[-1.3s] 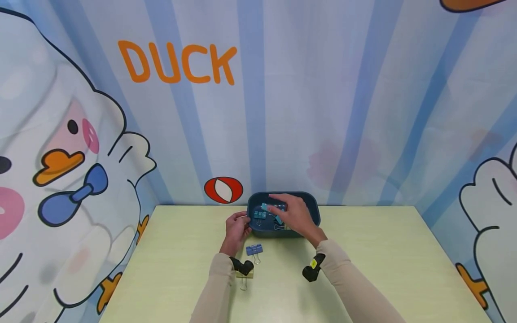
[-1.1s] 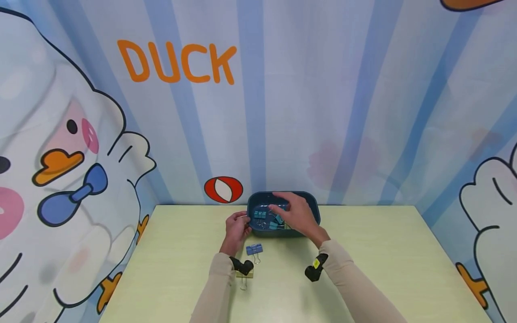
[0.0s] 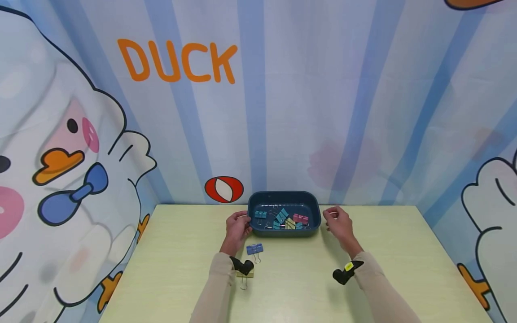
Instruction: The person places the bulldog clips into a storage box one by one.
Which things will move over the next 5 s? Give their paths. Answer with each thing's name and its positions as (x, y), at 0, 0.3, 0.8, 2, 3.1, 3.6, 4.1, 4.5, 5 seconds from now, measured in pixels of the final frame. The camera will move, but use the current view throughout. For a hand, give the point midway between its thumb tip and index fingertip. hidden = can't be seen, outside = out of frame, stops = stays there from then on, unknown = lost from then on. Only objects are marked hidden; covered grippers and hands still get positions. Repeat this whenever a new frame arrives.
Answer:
blue bulldog clip: (254, 249) (254, 249) (254, 249) (254, 249) (255, 251) (255, 251) (257, 247) (261, 231) (263, 213)
left hand: (249, 210) (249, 211) (249, 211) (252, 231) (254, 244) (254, 243) (256, 238) (260, 224) (272, 199)

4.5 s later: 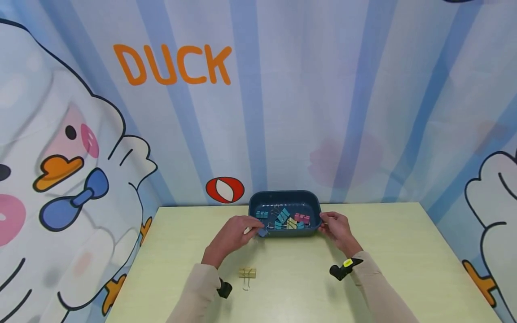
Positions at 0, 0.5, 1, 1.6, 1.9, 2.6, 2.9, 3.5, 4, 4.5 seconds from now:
blue bulldog clip: (263, 231) (264, 213) (269, 216) (269, 216) (269, 216) (269, 216) (269, 216) (269, 216) (269, 216) hidden
yellow bulldog clip: (247, 274) (247, 274) (247, 274) (247, 274) (247, 274) (247, 274) (249, 275) (252, 273) (261, 242) (271, 215)
left hand: (261, 224) (273, 199) (271, 200) (259, 227) (255, 250) (252, 266) (252, 266) (254, 264) (263, 238) (270, 213)

